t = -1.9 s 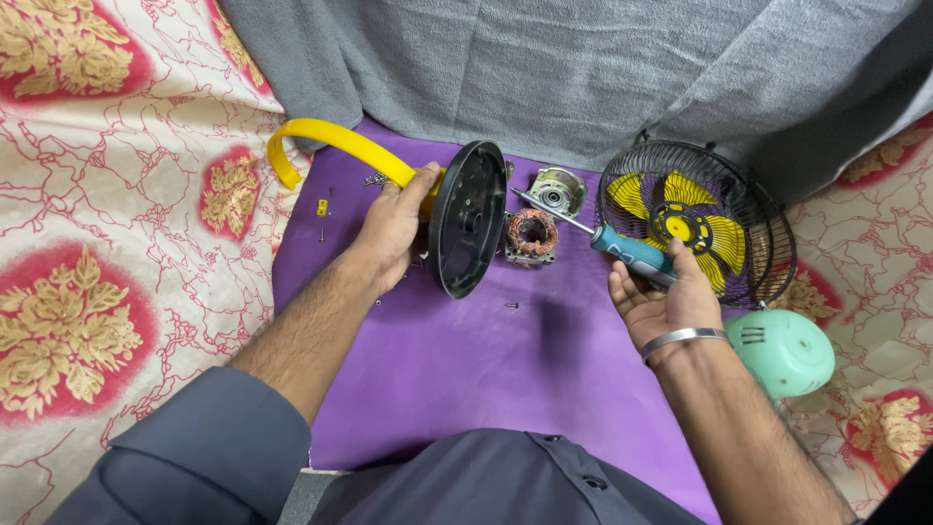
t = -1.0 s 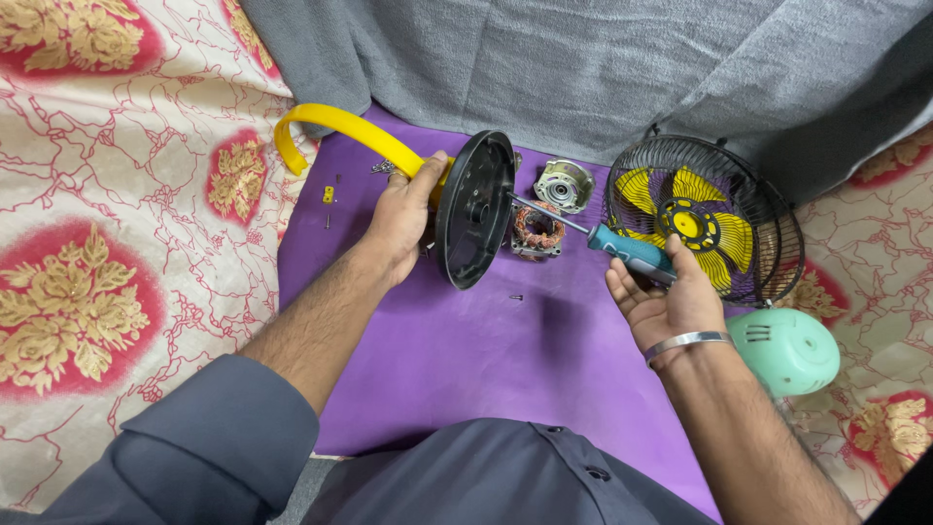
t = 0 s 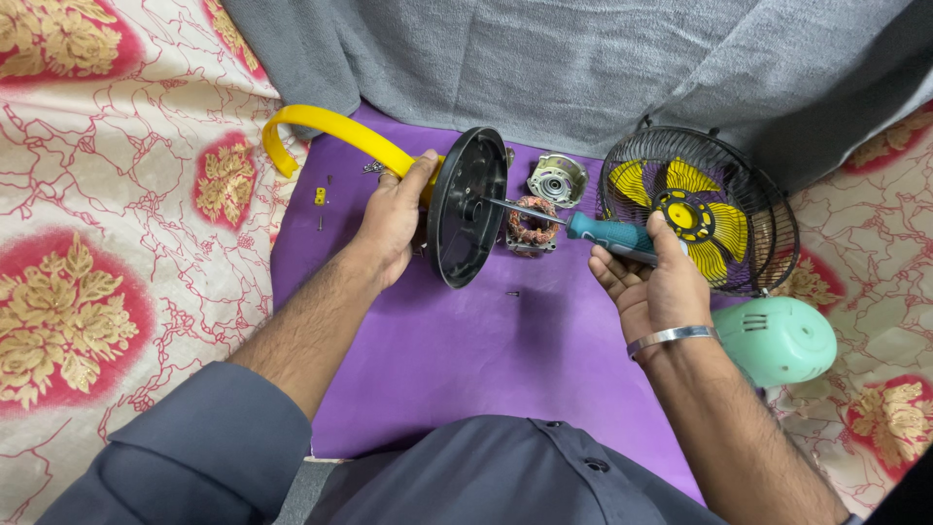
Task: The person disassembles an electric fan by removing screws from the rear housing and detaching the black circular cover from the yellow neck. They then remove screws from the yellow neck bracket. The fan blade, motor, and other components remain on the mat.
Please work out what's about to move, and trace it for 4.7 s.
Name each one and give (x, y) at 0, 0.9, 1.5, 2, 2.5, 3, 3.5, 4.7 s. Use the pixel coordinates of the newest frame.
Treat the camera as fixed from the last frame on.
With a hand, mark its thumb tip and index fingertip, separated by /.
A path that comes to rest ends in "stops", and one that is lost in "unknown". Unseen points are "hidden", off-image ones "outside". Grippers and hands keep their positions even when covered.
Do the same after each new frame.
teal-handled screwdriver: (580, 226) (580, 221) (566, 224) (562, 244) (564, 235) (563, 239) (564, 230) (566, 230)
right hand: (661, 215)/(637, 234) (663, 210)/(643, 226) (620, 241)/(644, 227) (605, 252)/(595, 247) (642, 222)/(605, 248) (629, 219)/(605, 243) (613, 241)/(609, 222) (619, 228)/(603, 230)

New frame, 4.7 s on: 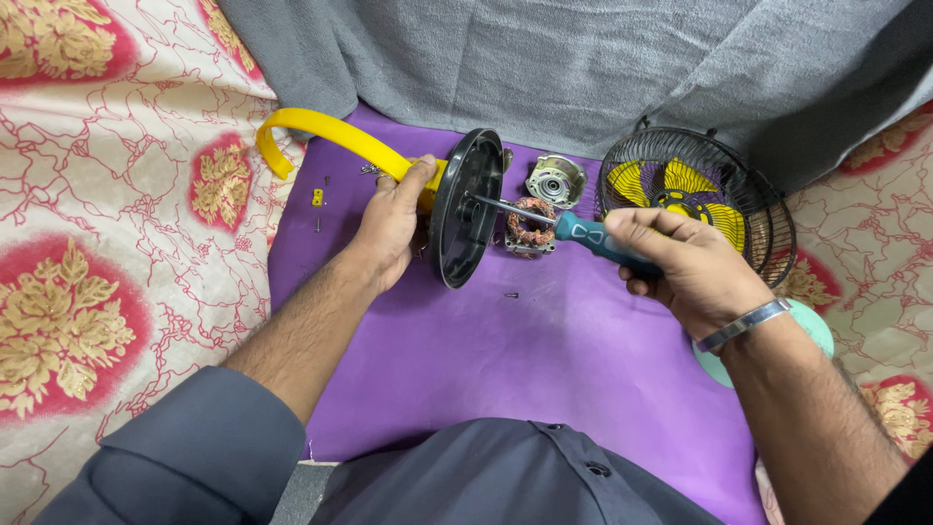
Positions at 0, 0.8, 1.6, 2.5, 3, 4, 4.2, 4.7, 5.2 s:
right hand: (624, 226)/(607, 228) (621, 228)/(606, 225) (632, 208)/(610, 223) (616, 232)/(621, 219) (618, 233)/(617, 228) (603, 236)/(603, 244) (613, 239)/(609, 234) (625, 223)/(619, 221) (631, 210)/(616, 218)

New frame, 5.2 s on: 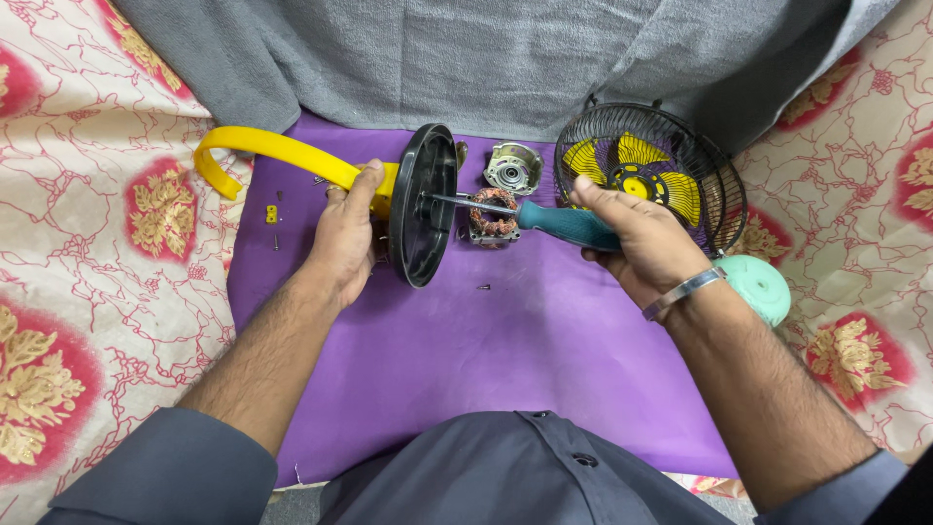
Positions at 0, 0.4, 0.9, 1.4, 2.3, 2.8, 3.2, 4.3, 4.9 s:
right hand: (582, 194)/(570, 203) (567, 220)/(565, 233) (592, 205)/(573, 219) (573, 206)/(563, 233) (570, 207)/(561, 215) (575, 199)/(559, 222) (559, 227)/(562, 235) (551, 215)/(557, 257) (557, 230)/(554, 226)

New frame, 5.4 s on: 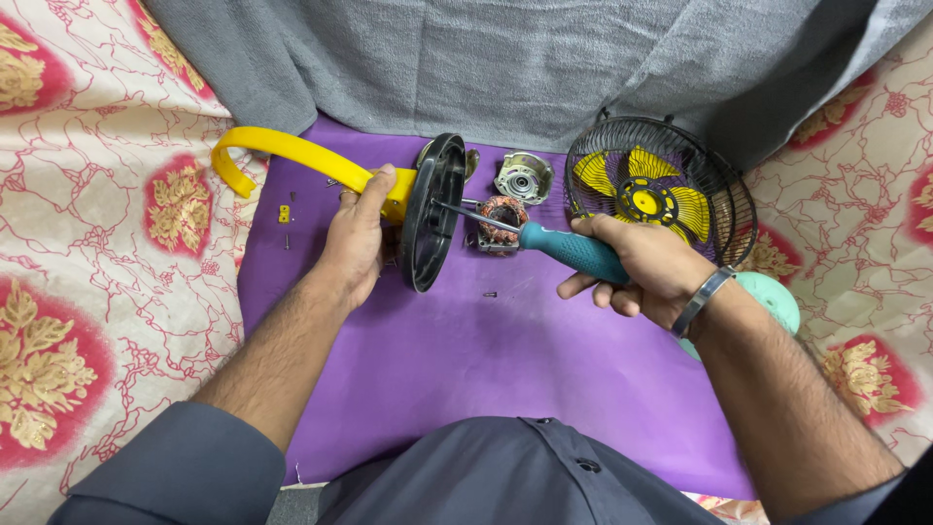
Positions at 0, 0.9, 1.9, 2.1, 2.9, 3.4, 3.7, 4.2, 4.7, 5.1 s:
right hand: (591, 220)/(568, 234) (569, 216)/(568, 247) (583, 208)/(568, 234) (574, 227)/(565, 228) (555, 231)/(570, 259) (557, 230)/(565, 259) (541, 264)/(557, 227) (546, 268)/(559, 214) (549, 257)/(565, 227) (565, 245)/(576, 204)

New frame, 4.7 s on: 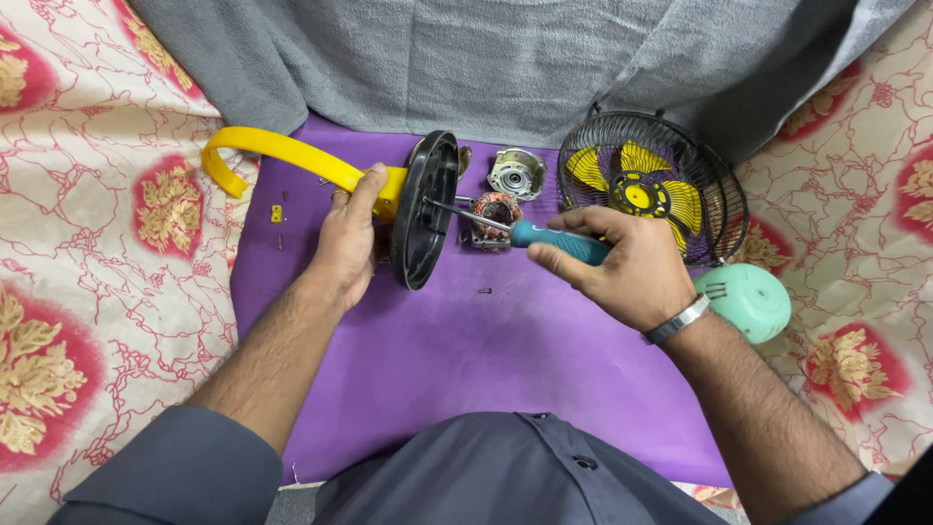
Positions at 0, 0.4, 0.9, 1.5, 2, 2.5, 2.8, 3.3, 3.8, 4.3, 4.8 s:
teal-handled screwdriver: (525, 235) (527, 219) (531, 219) (532, 216) (531, 220) (529, 226) (525, 235) (526, 231) (521, 238) (533, 244) (561, 303)
right hand: (542, 256)/(558, 226) (558, 244)/(568, 204) (567, 234)/(567, 210) (559, 239)/(570, 212) (558, 237)/(565, 214) (549, 255)/(556, 217) (553, 225)/(554, 257) (546, 236)/(549, 240) (533, 241)/(549, 243) (544, 276)/(557, 237) (567, 324)/(579, 297)

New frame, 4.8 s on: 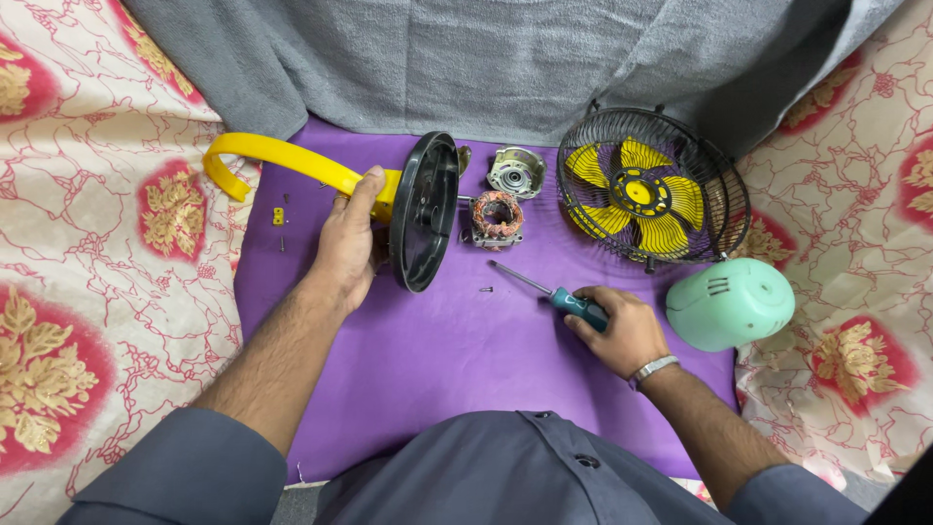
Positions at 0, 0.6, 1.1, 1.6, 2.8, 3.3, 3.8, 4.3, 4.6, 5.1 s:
black circular cover: (426, 211) (422, 215) (420, 220) (419, 218) (425, 212) (431, 218) (427, 230) (426, 230) (426, 229) (450, 219)
teal-handled screwdriver: (563, 300) hidden hidden hidden hidden hidden hidden (520, 285) stops
right hand: (569, 321)/(580, 294) (422, 212)/(433, 204) (425, 209)/(433, 211) (418, 209)/(422, 209) (428, 202)/(430, 194) (432, 212)/(431, 202) (448, 240)/(428, 210) (526, 274)/(526, 263) (519, 239)/(526, 234) (453, 233)/(465, 225)

